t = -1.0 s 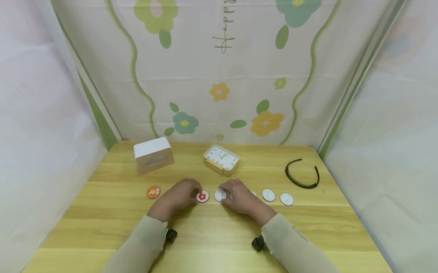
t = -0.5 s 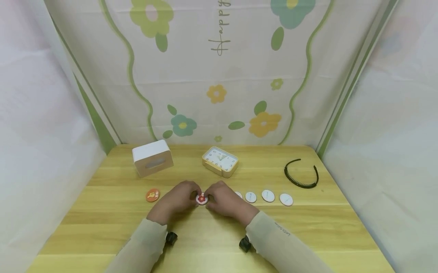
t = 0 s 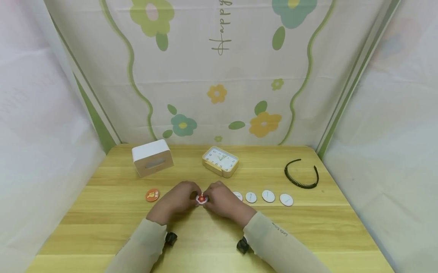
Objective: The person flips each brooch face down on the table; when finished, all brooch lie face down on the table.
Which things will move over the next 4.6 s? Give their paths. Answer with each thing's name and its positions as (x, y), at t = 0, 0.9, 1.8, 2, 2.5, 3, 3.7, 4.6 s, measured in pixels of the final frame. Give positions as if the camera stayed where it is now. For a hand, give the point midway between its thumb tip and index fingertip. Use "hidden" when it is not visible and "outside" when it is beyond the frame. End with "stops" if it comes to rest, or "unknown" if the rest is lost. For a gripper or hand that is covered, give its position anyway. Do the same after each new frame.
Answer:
left hand: (200, 202) (201, 194) (200, 197) (201, 198) (201, 199) (201, 198) (194, 197) (174, 199)
right hand: (203, 204) (205, 194) (206, 199) stops

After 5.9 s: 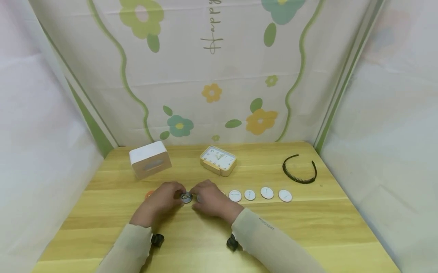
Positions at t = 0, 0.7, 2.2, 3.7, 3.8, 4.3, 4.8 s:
left hand: (184, 201) (184, 201) (184, 198) (167, 195) (162, 196) (149, 199) (153, 200)

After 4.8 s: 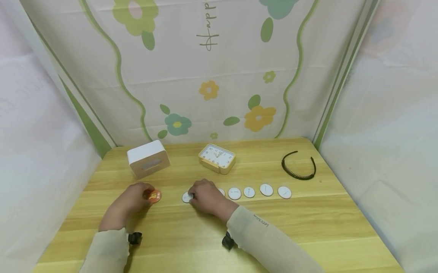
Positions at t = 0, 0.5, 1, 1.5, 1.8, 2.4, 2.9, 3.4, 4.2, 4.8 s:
round brooch with orange design: (155, 196) (170, 197) (171, 197) (171, 199) (171, 199) (170, 200) (171, 194) (170, 197) stops
left hand: (152, 199) (167, 200) (169, 200) (169, 200) (169, 200) (169, 200) (166, 195) (165, 195) (168, 198) (169, 199)
right hand: (188, 199) (188, 199) (184, 199) (173, 201) (172, 201) (172, 201) (173, 195) (171, 197) (175, 199) (175, 199)

